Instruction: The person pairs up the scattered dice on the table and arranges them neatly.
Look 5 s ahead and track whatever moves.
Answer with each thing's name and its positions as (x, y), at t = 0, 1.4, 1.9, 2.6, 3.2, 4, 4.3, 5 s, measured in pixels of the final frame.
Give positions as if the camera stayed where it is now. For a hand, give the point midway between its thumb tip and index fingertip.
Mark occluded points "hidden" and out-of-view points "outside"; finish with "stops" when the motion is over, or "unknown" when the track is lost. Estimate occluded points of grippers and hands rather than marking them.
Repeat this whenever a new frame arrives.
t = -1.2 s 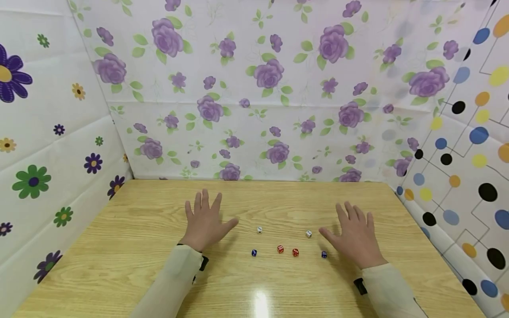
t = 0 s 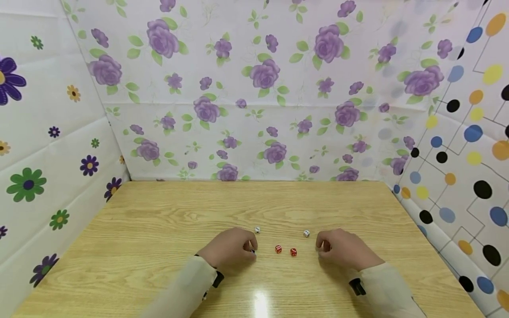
blue die: (253, 252) hidden hidden hidden hidden (257, 269) stops
left hand: (252, 252) (249, 254) (249, 255) (251, 259) (256, 268) stops
right hand: (313, 250) (315, 252) (316, 254) (314, 257) (304, 266) stops

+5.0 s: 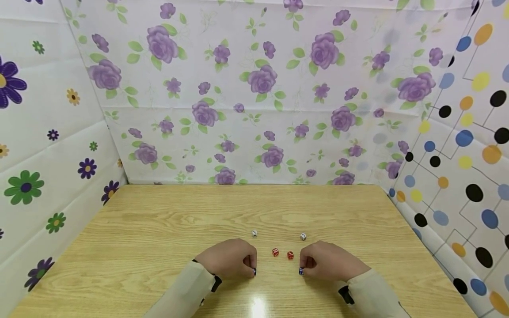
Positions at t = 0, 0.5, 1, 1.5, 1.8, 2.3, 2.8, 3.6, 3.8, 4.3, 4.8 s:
blue die: (254, 272) (254, 272) (253, 270) (244, 267) (240, 269) (242, 274) (250, 281) (255, 285) (256, 287) (259, 291) (261, 294)
blue die: (301, 271) (301, 272) (301, 272) (297, 273) (295, 273) (290, 274) (281, 278) (275, 281) (272, 285) (269, 289) (265, 294)
left hand: (250, 270) (250, 270) (246, 268) (237, 265) (232, 265) (236, 271) (242, 278) (247, 283) (249, 285) (252, 288) (255, 291)
right hand: (298, 268) (298, 270) (296, 269) (292, 267) (291, 269) (285, 271) (277, 274) (271, 278) (269, 281) (267, 286) (261, 289)

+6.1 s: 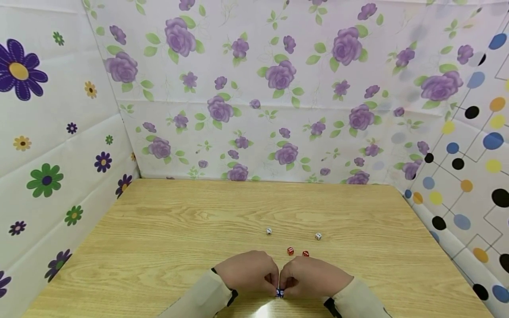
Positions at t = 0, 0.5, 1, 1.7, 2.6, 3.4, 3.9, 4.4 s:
red die: (290, 251) (290, 251) (290, 251) (290, 251) hidden hidden (276, 256) (272, 254)
left hand: (272, 290) (272, 291) (273, 292) (283, 249) (278, 258) (279, 262) (271, 256) (271, 252)
right hand: (277, 291) (278, 290) (278, 290) (304, 252) (301, 253) (300, 254) (301, 255) (297, 255)

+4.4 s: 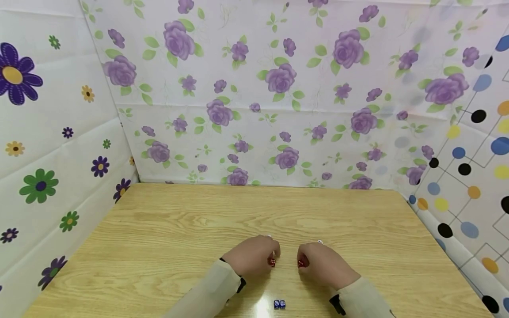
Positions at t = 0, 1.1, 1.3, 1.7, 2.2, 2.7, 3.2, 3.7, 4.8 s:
red die: (301, 263) (294, 266) (290, 265) (284, 267) stops
left hand: (271, 260) (267, 263) (267, 264) (270, 265) (272, 265) (272, 265) (271, 267) (264, 237) (267, 241)
right hand: (297, 263) (291, 263) (288, 262) (282, 264) (280, 265) (280, 266) (280, 268) (305, 239) (314, 242)

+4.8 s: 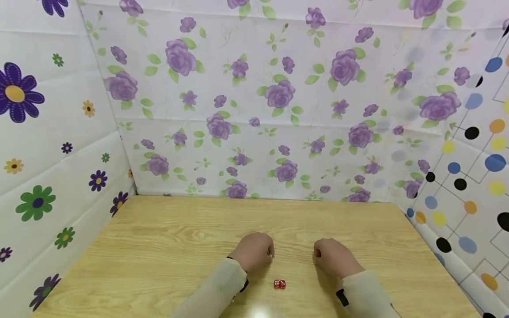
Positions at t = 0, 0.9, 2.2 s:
white die: (270, 256) (271, 255) (276, 247)
right hand: (314, 255) (305, 252) (283, 246)

